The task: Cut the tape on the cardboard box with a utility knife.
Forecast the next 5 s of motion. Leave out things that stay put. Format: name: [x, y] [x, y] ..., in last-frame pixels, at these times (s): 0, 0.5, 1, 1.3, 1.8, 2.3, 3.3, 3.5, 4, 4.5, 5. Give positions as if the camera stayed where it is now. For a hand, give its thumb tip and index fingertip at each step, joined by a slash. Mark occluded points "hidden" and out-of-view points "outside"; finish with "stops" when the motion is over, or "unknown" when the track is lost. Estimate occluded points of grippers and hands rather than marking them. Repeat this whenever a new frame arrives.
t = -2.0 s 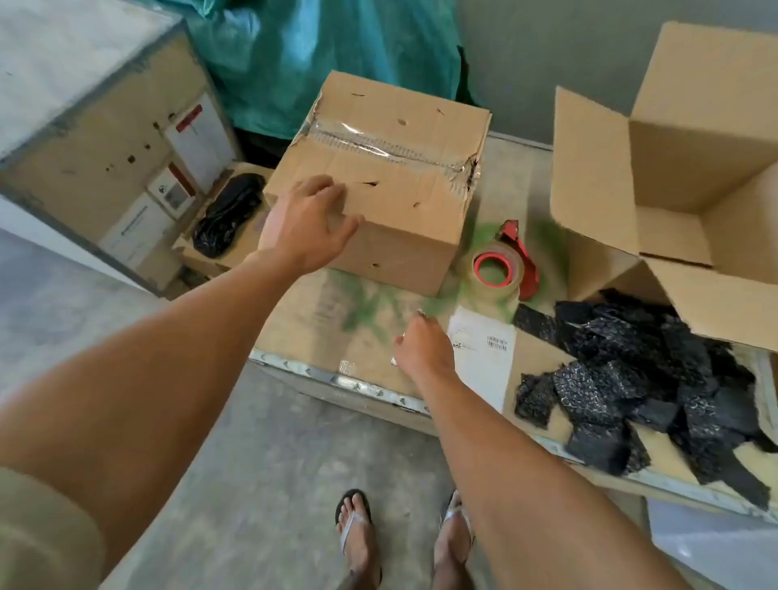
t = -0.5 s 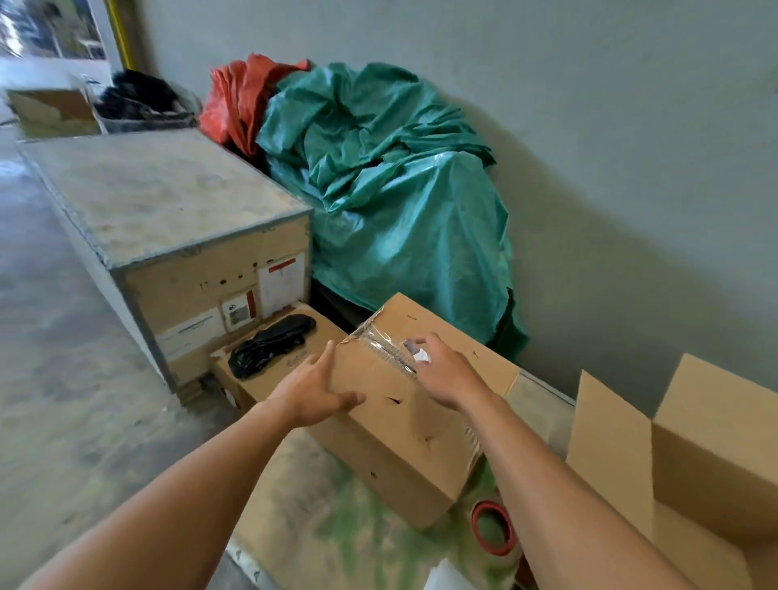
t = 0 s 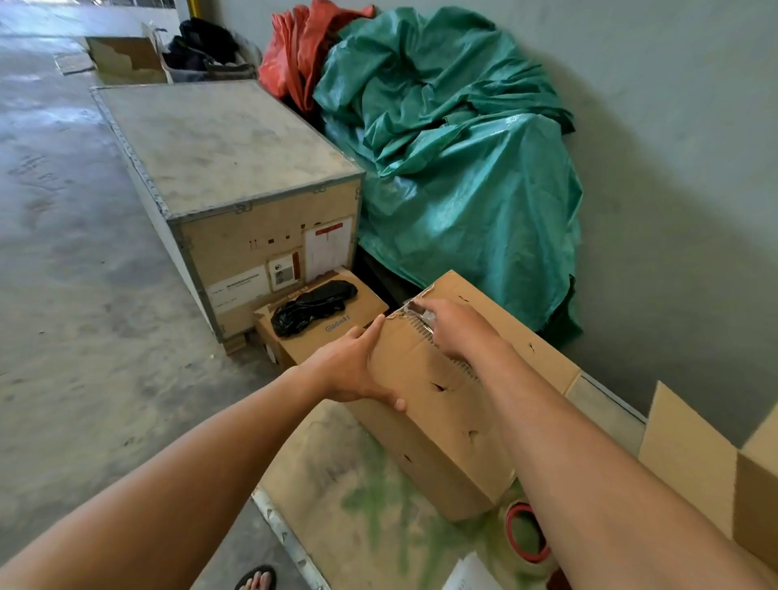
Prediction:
utility knife with white handle: [424, 316] [424, 317] [414, 312] [415, 311] [475, 360] [522, 402] [581, 429] [565, 432] [545, 434] [545, 422] [546, 409]
left hand: [405, 406]/[382, 314] [406, 411]/[385, 311] [406, 411]/[384, 311] [406, 411]/[384, 310] [408, 410]/[382, 311] [410, 411]/[383, 311] [450, 460]/[452, 368] [449, 459]/[452, 368] [451, 459]/[450, 367] [453, 458]/[451, 367] [441, 433]/[430, 345]
right hand: [439, 321]/[412, 298] [450, 319]/[416, 300] [443, 311]/[420, 310] [450, 327]/[429, 324] [504, 364]/[463, 364] [538, 417]/[510, 406] [590, 441]/[575, 442] [570, 441]/[565, 453] [549, 442]/[547, 456] [543, 459]/[542, 465] [556, 413]/[549, 418]

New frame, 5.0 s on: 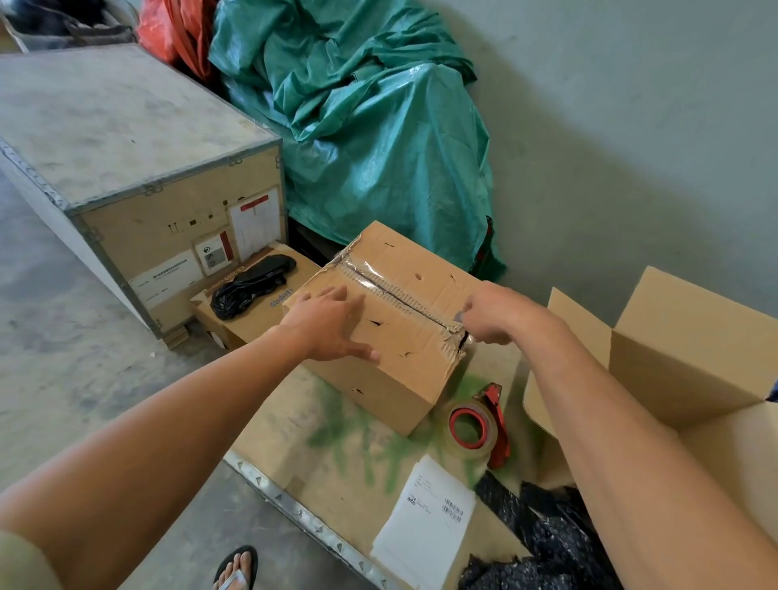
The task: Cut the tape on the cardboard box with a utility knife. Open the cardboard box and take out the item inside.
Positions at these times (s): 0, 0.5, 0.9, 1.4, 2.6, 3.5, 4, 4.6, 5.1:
utility knife with white handle: [459, 317] [353, 254] [339, 257] [338, 264] [385, 440] [369, 478] stops
left hand: [380, 357]/[363, 289] [317, 337]/[305, 275] [321, 328]/[305, 275] [321, 327]/[304, 276] [323, 324]/[311, 271] [347, 313]/[330, 264] [348, 309]/[334, 261] stops
right hand: [470, 321]/[467, 327] [363, 256]/[366, 271] [359, 256]/[358, 260] [349, 268]/[346, 277] [381, 440]/[394, 444] [429, 346]/[442, 331] [428, 350]/[438, 346] [421, 349]/[441, 350] [421, 348]/[440, 351]

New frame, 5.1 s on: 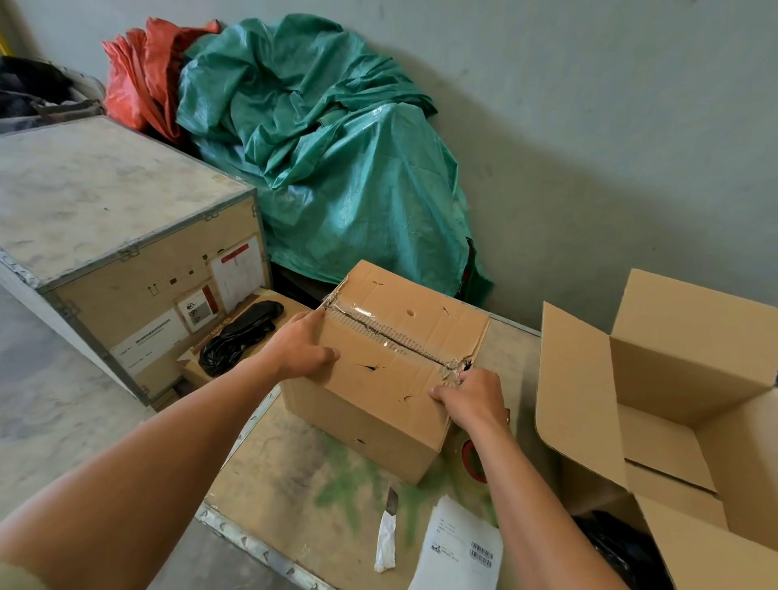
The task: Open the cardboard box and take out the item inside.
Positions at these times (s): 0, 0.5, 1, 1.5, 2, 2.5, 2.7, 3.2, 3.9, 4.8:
left hand: [341, 349]/[322, 304] [337, 347]/[319, 306] [335, 347]/[319, 309] [334, 346]/[318, 306] [319, 335]/[321, 306] [319, 334]/[322, 308] [317, 335]/[322, 307] [308, 341]/[318, 308] stops
right hand: [422, 383]/[442, 383] [432, 382]/[451, 366] [430, 380]/[437, 375] [419, 385]/[440, 355] [419, 385]/[447, 350] [416, 390]/[446, 357] [417, 387]/[447, 355] [416, 389]/[442, 344] [409, 394]/[432, 367] [420, 385]/[449, 373]

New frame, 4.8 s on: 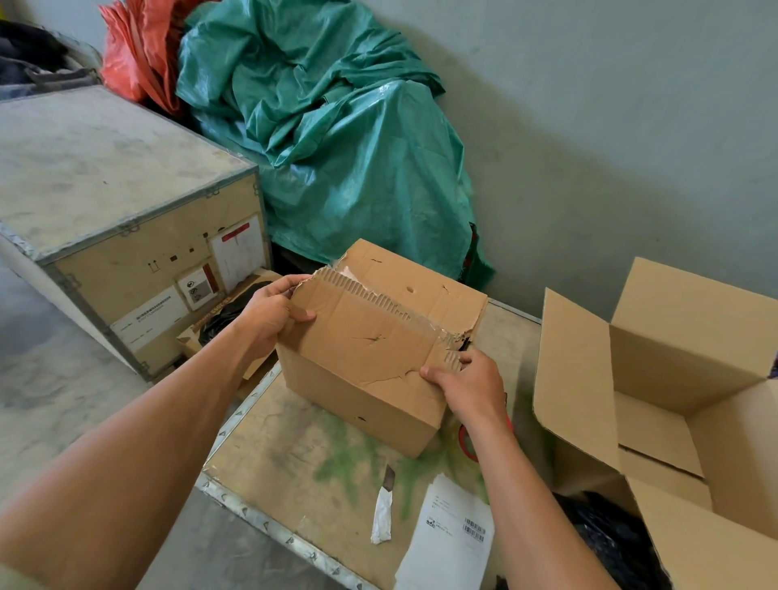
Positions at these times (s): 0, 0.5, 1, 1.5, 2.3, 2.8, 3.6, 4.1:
left hand: [314, 320]/[320, 285] [309, 329]/[320, 287] [312, 326]/[320, 285] [276, 315]/[294, 309] [300, 378]/[295, 310] [328, 331]/[310, 284] [321, 332]/[315, 284] [363, 347]/[326, 281]
right hand: [421, 366]/[449, 355] [425, 366]/[447, 349] [430, 355]/[457, 306] [438, 385]/[433, 378] [412, 426]/[454, 369] [426, 340]/[455, 294] [445, 291]/[462, 268] [407, 344]/[431, 310]

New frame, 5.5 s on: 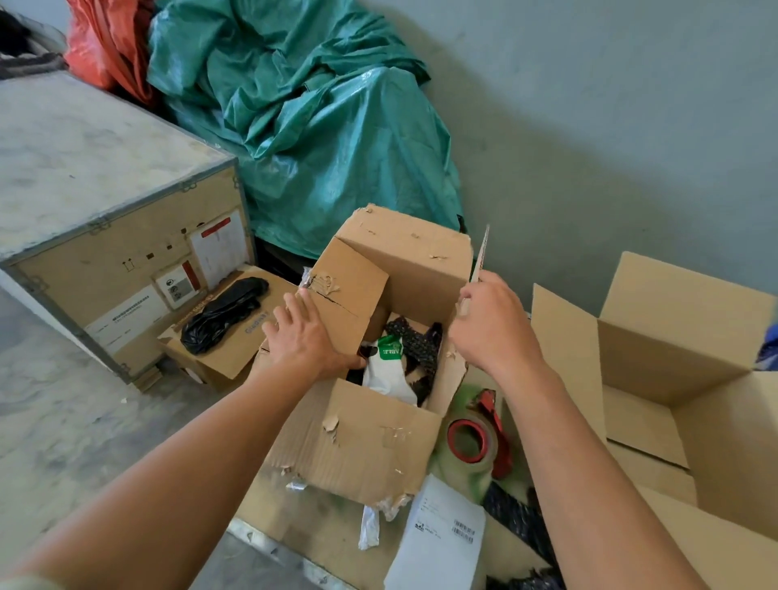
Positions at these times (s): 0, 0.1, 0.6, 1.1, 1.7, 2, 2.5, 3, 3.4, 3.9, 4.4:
worn taped cardboard box: [383, 353] [382, 355] [373, 349] [365, 349] [362, 350] [361, 349] [372, 345] stops
white and green pouch with black outline: hidden hidden [330, 339] [330, 339] [330, 339] [330, 339] [340, 339] [345, 339] [345, 337] [342, 337] [350, 329]
white and green pouch: [388, 372] [388, 372] [388, 372] [388, 372] [388, 372] [388, 372] [383, 374] [385, 365] [383, 351] [385, 349] [391, 350]
left hand: [365, 361]/[303, 288] [363, 371]/[304, 287] [347, 294]/[313, 271] [254, 266]/[268, 213] [284, 336]/[280, 299] [272, 336]/[286, 299] [347, 326]/[333, 300] [347, 345]/[329, 325] [356, 345]/[327, 317] [347, 346]/[327, 320] [362, 335]/[337, 311]
right hand: [470, 321]/[467, 288] [484, 329]/[485, 299] [496, 346]/[511, 343] [454, 364]/[484, 354] [438, 393]/[464, 341] [441, 397]/[467, 343] [370, 373]/[395, 361] [368, 367]/[397, 343] [379, 360]/[393, 335] [364, 342]/[402, 339] [379, 347]/[401, 355]

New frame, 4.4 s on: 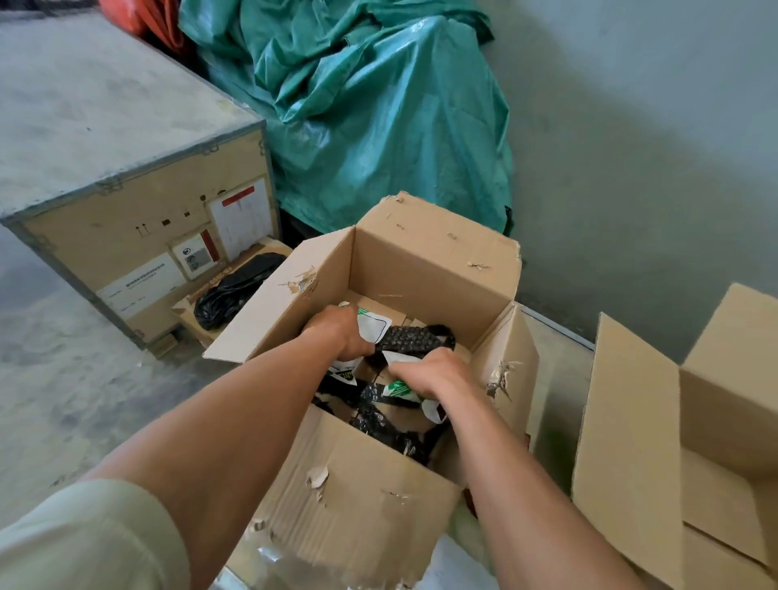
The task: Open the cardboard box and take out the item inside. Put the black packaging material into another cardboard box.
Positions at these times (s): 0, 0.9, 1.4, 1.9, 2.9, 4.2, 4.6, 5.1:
white and green pouch with black outline: [362, 337] [588, 317] outside [668, 493] [733, 558] stops
white and green pouch: [407, 375] [737, 445] outside [709, 527] outside stops
left hand: [375, 347]/[351, 314] [615, 339]/[564, 276] outside/[776, 440] [693, 515]/[655, 471] outside outside outside outside
right hand: [393, 370]/[419, 383] [730, 466]/outside outside [703, 550]/[744, 520] outside outside outside outside

